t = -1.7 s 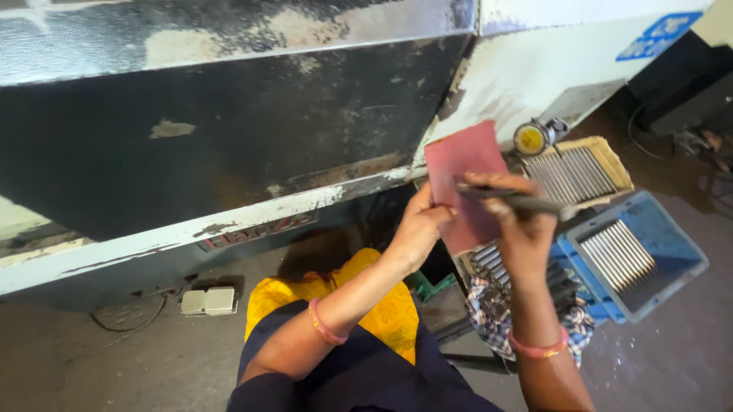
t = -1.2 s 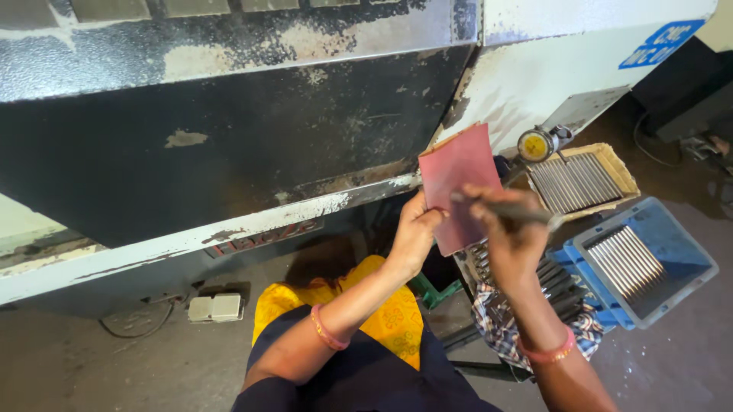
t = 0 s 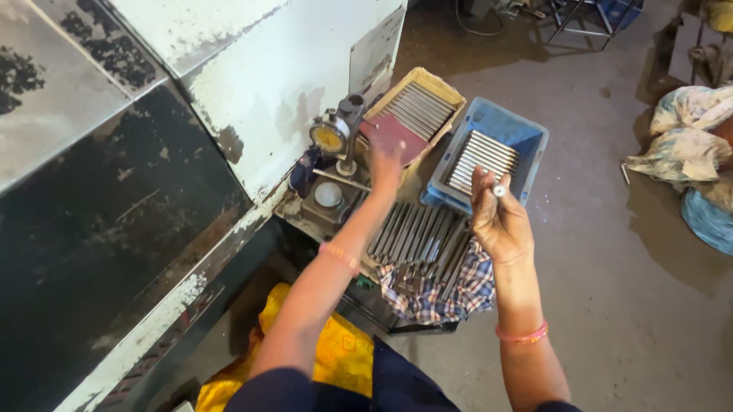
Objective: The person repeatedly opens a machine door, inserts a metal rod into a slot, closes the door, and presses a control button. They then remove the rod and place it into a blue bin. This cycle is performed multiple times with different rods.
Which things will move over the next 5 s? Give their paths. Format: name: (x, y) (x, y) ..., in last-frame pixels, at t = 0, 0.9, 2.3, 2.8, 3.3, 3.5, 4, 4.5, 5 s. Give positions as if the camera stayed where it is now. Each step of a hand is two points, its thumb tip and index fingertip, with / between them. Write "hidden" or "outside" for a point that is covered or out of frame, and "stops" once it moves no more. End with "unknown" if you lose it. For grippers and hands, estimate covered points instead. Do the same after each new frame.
steel rod: (493, 185) (298, 228) (232, 287) (349, 200) (335, 167) (338, 167) (338, 165) (339, 157) (339, 155)
left hand: (406, 139)/(394, 128) (286, 266)/(292, 250) (218, 302)/(203, 285) (156, 248)/(129, 233) (13, 223)/outside (18, 228)/outside (16, 227)/outside (16, 232)/outside (9, 234)/outside
right hand: (508, 176)/(481, 169) (330, 196)/(323, 195) (249, 286)/(236, 268) (333, 218)/(335, 204) (327, 182)/(329, 173) (329, 183)/(329, 175) (330, 182)/(331, 175) (331, 176)/(333, 167) (329, 176)/(331, 166)

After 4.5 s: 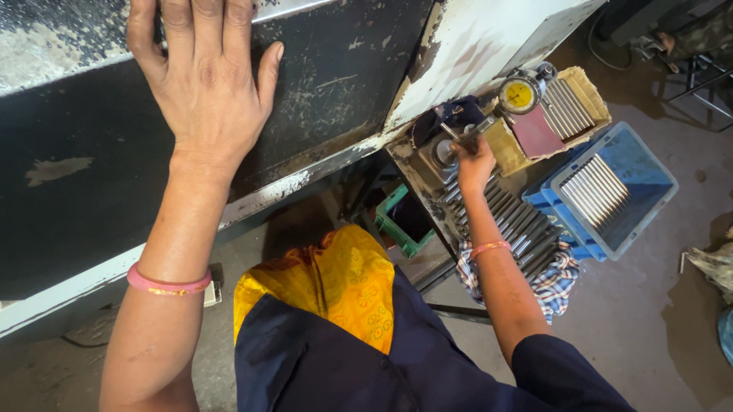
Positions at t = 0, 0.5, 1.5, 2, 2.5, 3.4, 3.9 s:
left hand: (264, 62)/outside (262, 61)/outside (248, 68)/(212, 0) (244, 67)/(210, 8) (247, 54)/(219, 23) (246, 57)/(221, 30) (243, 58)/(216, 31)

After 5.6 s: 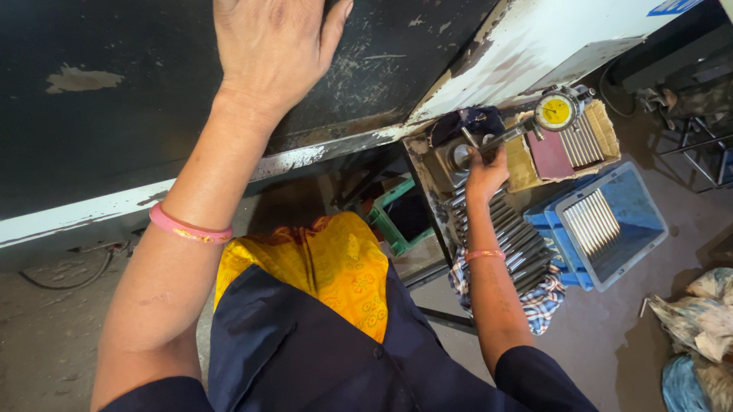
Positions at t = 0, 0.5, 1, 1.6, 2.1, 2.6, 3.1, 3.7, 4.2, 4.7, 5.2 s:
steel rod: (504, 137) (523, 163) (487, 266) (489, 279) (522, 278) (489, 258) (479, 260) (577, 269) (583, 240) hidden hidden
checkered cloth rag: (521, 295) (521, 295) (521, 295) (521, 295) (515, 296) (529, 298) (542, 307) (503, 309) (512, 307) (519, 299) (519, 299)
right hand: (470, 149)/(483, 147) (495, 167)/(511, 160) (479, 278)/(489, 276) (477, 290)/(488, 281) (500, 287)/(505, 284) (499, 261)/(477, 269) (485, 265)/(466, 280) (568, 270)/(568, 273) (583, 245)/(589, 239) (485, 230)/(483, 214) (451, 216)/(447, 195)

